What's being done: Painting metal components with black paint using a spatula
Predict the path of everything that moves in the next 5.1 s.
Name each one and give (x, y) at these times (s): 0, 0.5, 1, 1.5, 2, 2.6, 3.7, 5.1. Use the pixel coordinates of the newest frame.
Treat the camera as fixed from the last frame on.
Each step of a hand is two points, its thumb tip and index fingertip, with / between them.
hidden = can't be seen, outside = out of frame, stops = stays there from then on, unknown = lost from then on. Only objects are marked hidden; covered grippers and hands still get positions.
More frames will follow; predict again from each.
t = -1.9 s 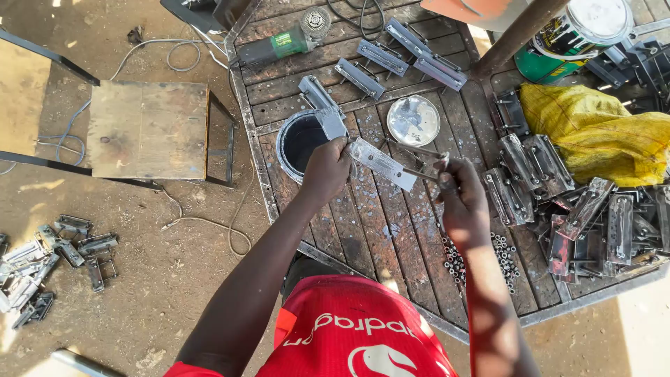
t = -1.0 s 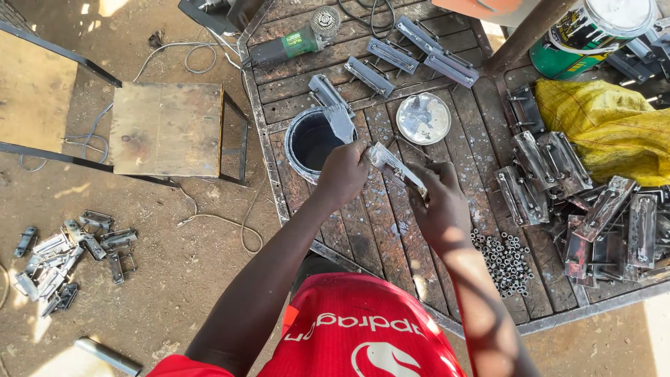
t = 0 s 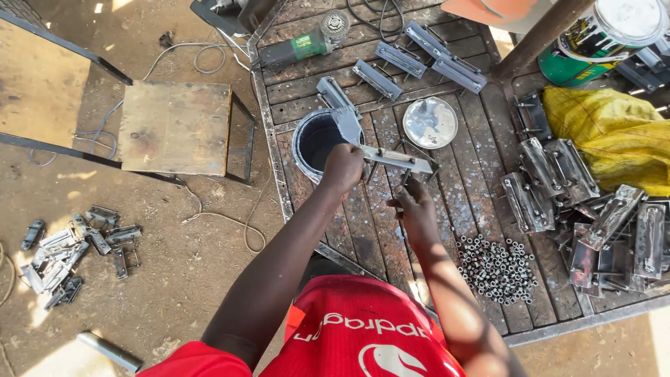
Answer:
grey painted angle bracket: (396, 160) (402, 173) (410, 159) (419, 154) (402, 161) (309, 187) (274, 168) (336, 125)
paint-covered flat brush: (349, 126) (349, 126) (349, 126) (349, 126) (349, 126) (355, 132) (332, 132) (380, 101)
square steel U-bolt: (401, 182) (405, 188) (414, 176) (415, 163) (396, 158) (293, 194) (258, 186) (325, 151)
left hand: (358, 151)/(365, 163) (363, 154)/(370, 169) (411, 162)/(379, 164) (433, 157)/(388, 160) (411, 166)/(373, 163) (310, 171)/(312, 198) (268, 161)/(278, 190) (329, 110)/(341, 152)
right hand: (399, 196)/(406, 179) (411, 186)/(408, 190) (418, 182)/(418, 180) (425, 179)/(422, 175) (393, 214)/(394, 208) (363, 166)/(381, 157) (337, 130)/(341, 124) (420, 119)/(416, 123)

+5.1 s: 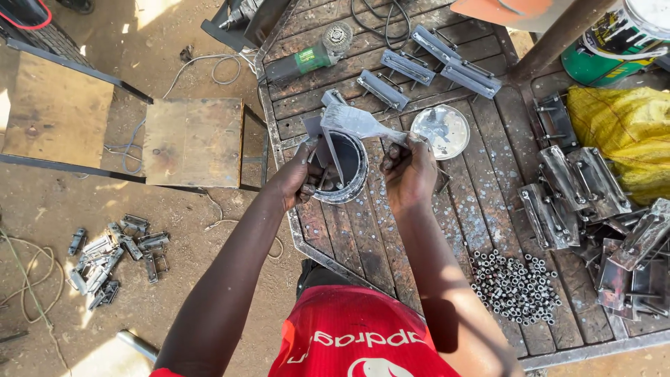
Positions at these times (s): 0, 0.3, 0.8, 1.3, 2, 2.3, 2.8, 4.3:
grey painted angle bracket: (326, 150) (327, 142) (323, 140) (320, 145) (321, 195) (340, 210) (342, 227) (339, 228)
paint-covered flat brush: (366, 126) (364, 138) (367, 109) (370, 159) (415, 151) (410, 155) (378, 150) (394, 148)
square steel U-bolt: (315, 176) (316, 165) (312, 165) (309, 169) (306, 198) (320, 214) (321, 226) hidden
left hand: (316, 136)/(333, 174) (312, 133)/(331, 171) (310, 126)/(328, 163) (307, 134)/(322, 164) (316, 221)/(302, 174) (325, 237)/(319, 181) (322, 249)/(327, 187) (328, 225)/(347, 212)
right hand: (410, 140)/(407, 144) (406, 149)/(404, 153) (414, 128)/(414, 129) (402, 151)/(404, 153) (469, 134)/(466, 144) (464, 124)/(453, 127) (422, 106)/(419, 117) (405, 109)/(409, 115)

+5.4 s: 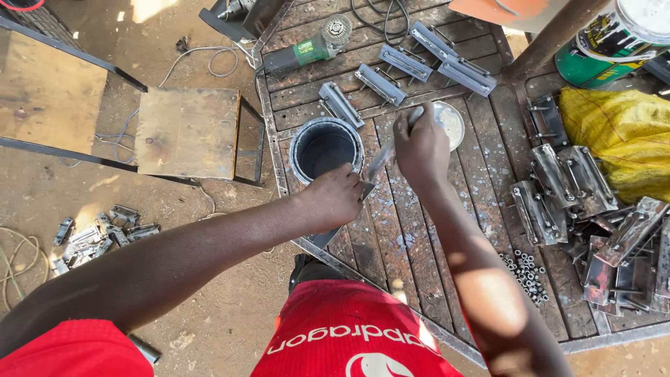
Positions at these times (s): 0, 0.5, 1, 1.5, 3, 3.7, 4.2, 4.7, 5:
grey painted angle bracket: (340, 213) (338, 219) (343, 216) (361, 209) (323, 214) (360, 198) (389, 174) (394, 174) (396, 177)
paint-covered flat brush: (387, 150) (388, 160) (404, 146) (404, 147) (339, 131) stops
square steel U-bolt: hidden hidden hidden hidden (397, 145) (414, 193) (439, 174) (419, 189) (413, 190)
left hand: (340, 205)/(350, 204) (344, 204)/(352, 204) (345, 206)/(353, 204) (348, 209)/(371, 199) (313, 203)/(319, 233) (346, 174)/(361, 213) (378, 158)/(385, 195) (385, 160)/(390, 194) (384, 162)/(388, 197)
right hand: (400, 121)/(415, 109) (391, 133)/(408, 123) (423, 125)/(437, 120) (427, 124)/(426, 127) (409, 154)/(415, 148) (415, 190)/(414, 184) (437, 194)/(435, 179) (424, 206)/(422, 194) (416, 208)/(419, 189)

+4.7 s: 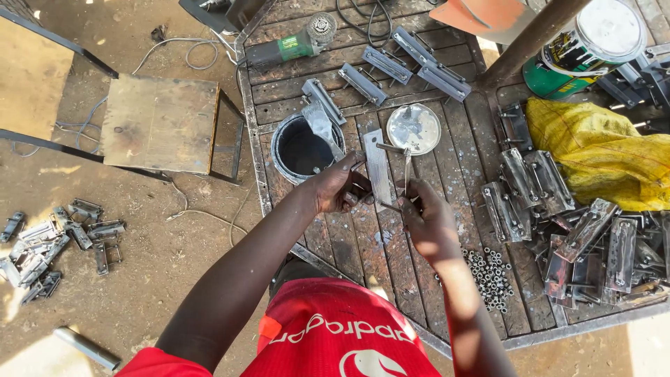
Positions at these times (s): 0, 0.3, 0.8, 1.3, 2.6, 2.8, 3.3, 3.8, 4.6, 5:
grey painted angle bracket: (377, 169) (379, 171) (383, 182) (384, 184) (367, 131) (355, 81) (369, 40) (333, 40) (324, 45) (324, 42)
green angle grinder: (291, 45) (291, 45) (291, 45) (291, 45) (291, 45) (291, 45) (292, 33) (279, 3) stops
square steel U-bolt: (406, 176) (401, 176) (394, 179) (385, 184) (376, 124) (365, 73) (371, 38) (339, 38) (331, 42) (331, 40)
left hand: (369, 155)/(373, 189) (368, 157)/(371, 192) (375, 166)/(373, 199) (374, 164)/(372, 200) (342, 109)/(345, 140) (329, 58)/(330, 81) (282, 44)/(280, 20) (278, 21)/outside (311, 61)/(309, 67) (320, 60)/(318, 72)
right hand: (405, 201)/(404, 188) (398, 202)/(401, 184) (400, 195)/(404, 192) (382, 202)/(405, 181) (343, 116)/(352, 104) (341, 72)/(350, 71) (355, 29)/(367, 36) (326, 34)/(343, 33) (368, 73)/(376, 68) (373, 74)/(380, 71)

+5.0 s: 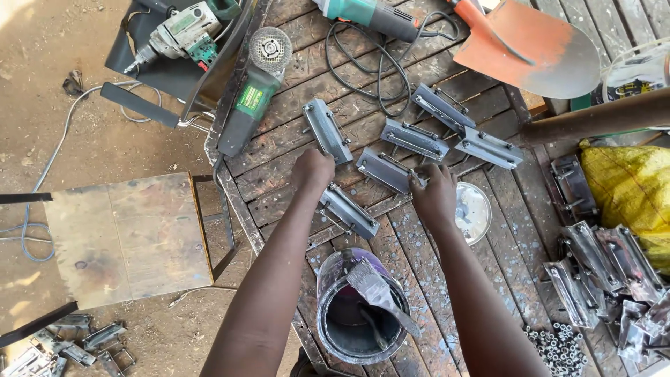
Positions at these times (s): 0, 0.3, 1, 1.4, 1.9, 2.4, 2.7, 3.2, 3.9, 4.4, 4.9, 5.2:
grey painted angle bracket: (349, 212) (349, 212) (345, 205) (347, 209) (369, 192) (377, 202) stops
unpainted steel angle bracket: (574, 293) (574, 293) (574, 293) (574, 293) (574, 293) (574, 293) (574, 293) (574, 293) (562, 277) (472, 369) (401, 353) outside
square steel U-bolt: hidden hidden hidden hidden hidden hidden hidden hidden (557, 267) (460, 329) (467, 365) (446, 327)
square steel U-bolt: hidden hidden hidden hidden hidden hidden hidden hidden (590, 312) outside outside outside
left hand: (330, 159)/(327, 167) (352, 153)/(348, 162) (334, 227)/(332, 230) (337, 223)/(335, 229) (371, 211)/(370, 215) (326, 211)/(331, 224) (315, 308)/(321, 299) outside outside (465, 361)/(452, 353) (397, 352)/(391, 349) outside
right hand: (410, 180)/(417, 174) (413, 183)/(422, 172) (360, 229)/(364, 206) (371, 218)/(373, 216) (394, 209)/(397, 202) (430, 264)/(431, 258) (439, 315)/(438, 306) (524, 319)/(540, 309) (537, 298)/(575, 288) outside/(478, 376) outside (456, 373)/(462, 353)

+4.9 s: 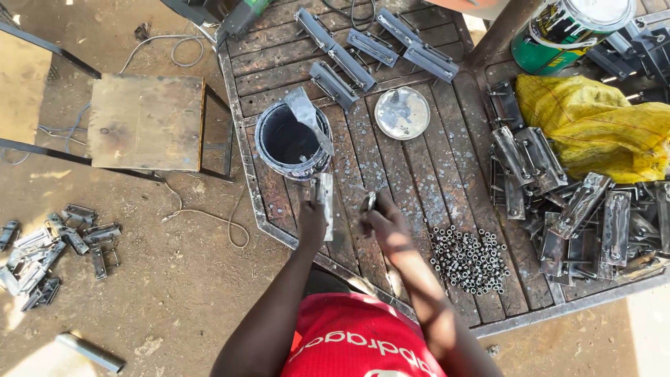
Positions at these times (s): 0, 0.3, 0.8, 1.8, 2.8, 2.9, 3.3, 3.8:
paint-covered flat brush: (308, 117) (308, 117) (308, 117) (308, 117) (308, 117) (308, 117) (310, 110) (296, 108)
unpainted steel angle bracket: (325, 206) (332, 210) (355, 212) (368, 195) (290, 152) (266, 137) (232, 107) (239, 70)
square steel U-bolt: (371, 203) (369, 195) (339, 167) stops
square steel U-bolt: (317, 201) (325, 210) (350, 215) (371, 212) (348, 189) (346, 177) stops
left hand: (320, 200)/(318, 206) (325, 202)/(332, 205) (345, 210)/(348, 209) (341, 194)/(349, 193) (257, 161)/(269, 167) (238, 151)/(250, 157) (203, 114)/(213, 122) (209, 81)/(218, 86)
right hand: (363, 214)/(358, 205) (360, 208)/(370, 198) (349, 226)/(359, 220) (396, 184)/(400, 188) (358, 151)/(359, 154) (337, 146)/(348, 140) (313, 123)/(323, 116) (296, 102)/(296, 106)

